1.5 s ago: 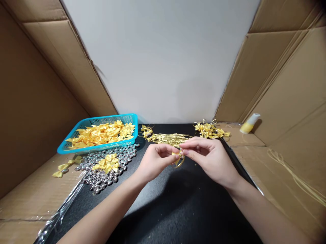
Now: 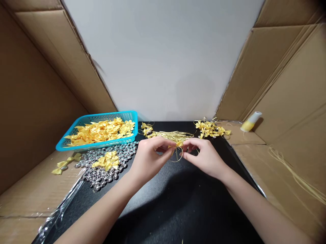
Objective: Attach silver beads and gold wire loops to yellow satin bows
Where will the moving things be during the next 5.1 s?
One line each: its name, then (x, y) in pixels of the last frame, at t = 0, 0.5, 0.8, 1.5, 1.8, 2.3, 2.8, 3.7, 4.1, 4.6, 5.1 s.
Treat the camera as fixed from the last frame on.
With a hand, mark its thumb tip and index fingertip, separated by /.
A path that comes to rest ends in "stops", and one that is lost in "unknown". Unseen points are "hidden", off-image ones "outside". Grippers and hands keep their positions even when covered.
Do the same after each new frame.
yellow satin bow with gold loop and silver bead: (177, 145) (176, 145) (170, 146) (179, 151) (178, 149) (173, 144) (173, 143) (175, 145) (176, 145) (176, 146) (170, 139)
left hand: (173, 148)/(176, 147) (173, 149)/(174, 146) (167, 147)/(170, 147) (173, 156)/(178, 158) (171, 154)/(176, 156) (171, 148)/(171, 145) (171, 144)/(171, 143) (176, 148)/(174, 145) (176, 147)/(175, 145) (178, 148)/(176, 145) (171, 142)/(170, 140)
right hand: (184, 151)/(182, 151) (171, 163)/(170, 162) (183, 157)/(181, 157) (178, 155)/(178, 159) (176, 157)/(177, 159) (181, 152)/(180, 150) (174, 158)/(173, 158) (183, 153)/(176, 155) (186, 152)/(179, 152) (187, 148)/(185, 148) (178, 151)/(178, 150)

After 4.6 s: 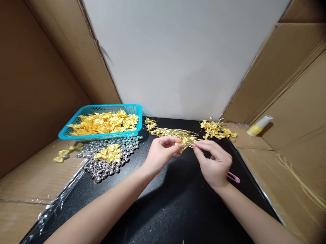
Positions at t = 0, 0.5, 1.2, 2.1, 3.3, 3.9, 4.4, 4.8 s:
yellow satin bow with gold loop and silver bead: (183, 144) (176, 137) (189, 146) (188, 146) (183, 144) (185, 144) (183, 142) (184, 147)
left hand: (185, 146)/(183, 144) (177, 139)/(176, 138) (184, 150)/(188, 152) (182, 152)/(186, 151) (183, 147)/(182, 144) (186, 148)/(185, 147) (182, 143)/(181, 145) (185, 147)/(182, 149)
right hand: (194, 147)/(192, 147) (183, 149)/(183, 149) (188, 146)/(189, 148) (194, 137)/(196, 137) (183, 151)/(184, 149) (182, 150)/(184, 147) (195, 143)/(194, 141) (187, 153)/(189, 157)

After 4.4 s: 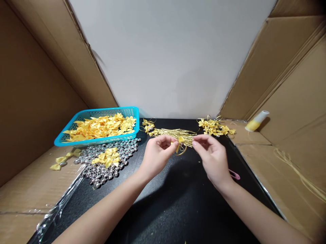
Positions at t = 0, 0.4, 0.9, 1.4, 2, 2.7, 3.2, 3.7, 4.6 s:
yellow satin bow with gold loop and silver bead: (180, 142) (181, 147) (182, 146) (181, 149) (180, 152) (178, 152) (173, 160) (179, 162) (188, 159)
left hand: (179, 143)/(178, 145) (182, 147)/(180, 149) (182, 146)/(180, 148) (183, 151)/(181, 152) (184, 144)/(181, 148) (176, 137)/(176, 146) (180, 140)/(178, 148) (181, 143)/(188, 155) (193, 166)/(193, 160)
right hand: (192, 142)/(191, 141) (185, 153)/(188, 157) (187, 149)/(188, 155) (186, 149)/(186, 154) (185, 148)/(184, 151) (185, 149)/(183, 152) (179, 155)/(178, 151) (183, 149)/(184, 152) (188, 149)/(189, 154)

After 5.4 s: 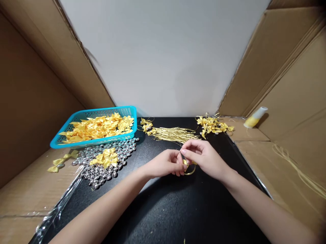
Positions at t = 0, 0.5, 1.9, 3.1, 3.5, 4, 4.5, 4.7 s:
left hand: (187, 169)/(183, 168) (179, 169)/(180, 164) (182, 164)/(181, 167) (183, 161)/(185, 163) (185, 161)/(184, 165) (185, 161)/(182, 161) (184, 163)/(180, 165) (186, 163)/(184, 165)
right hand: (179, 153)/(184, 156) (184, 163)/(186, 165) (189, 160)/(187, 162) (187, 159)/(184, 161) (185, 161)/(183, 162) (187, 160)/(185, 162) (185, 162)/(181, 161) (185, 162)/(181, 160)

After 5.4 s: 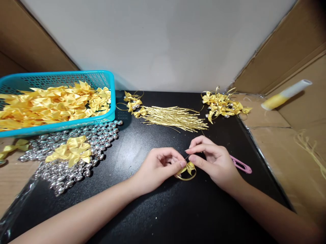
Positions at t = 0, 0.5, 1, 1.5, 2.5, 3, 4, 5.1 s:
yellow satin bow with gold loop and silver bead: (187, 168) (182, 151) (183, 150) (182, 152) (182, 166) (182, 162) (181, 167) (184, 162)
left hand: (188, 164)/(184, 168) (183, 158)/(180, 158) (180, 157)/(179, 156) (180, 158)/(178, 158) (184, 168)/(185, 171) (182, 162)/(189, 155) (185, 161)/(186, 163) (183, 166)/(182, 161)
right hand: (188, 158)/(185, 156) (196, 160)/(196, 163) (193, 169)/(195, 174) (201, 164)/(202, 169) (196, 147)/(196, 150) (191, 159)/(192, 164) (182, 160)/(187, 161) (190, 155)/(190, 156)

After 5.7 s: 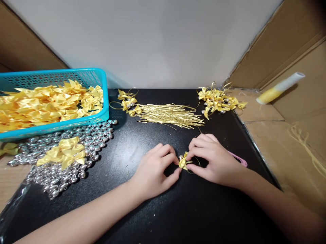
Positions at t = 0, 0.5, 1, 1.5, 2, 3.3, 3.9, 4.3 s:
yellow satin bow with gold loop and silver bead: (183, 161) (185, 159) (180, 156) (176, 156) (173, 154) (173, 154) (173, 153) (175, 157)
pink thread snips: (238, 159) (238, 159) (229, 154) (223, 151) (220, 151) (197, 146) (193, 152) (191, 155)
left hand: (179, 168)/(177, 167) (173, 157)/(173, 160) (171, 151)/(170, 155) (168, 144)/(166, 145) (165, 140)/(163, 142) (166, 141)/(166, 143) (168, 142)/(173, 145) (172, 149)/(176, 152)
right hand: (187, 164)/(189, 164) (190, 158)/(192, 162) (192, 159)/(187, 149) (225, 155)/(231, 151) (229, 154)/(228, 155) (197, 149)/(196, 150) (187, 155)/(187, 153) (186, 157)/(186, 155)

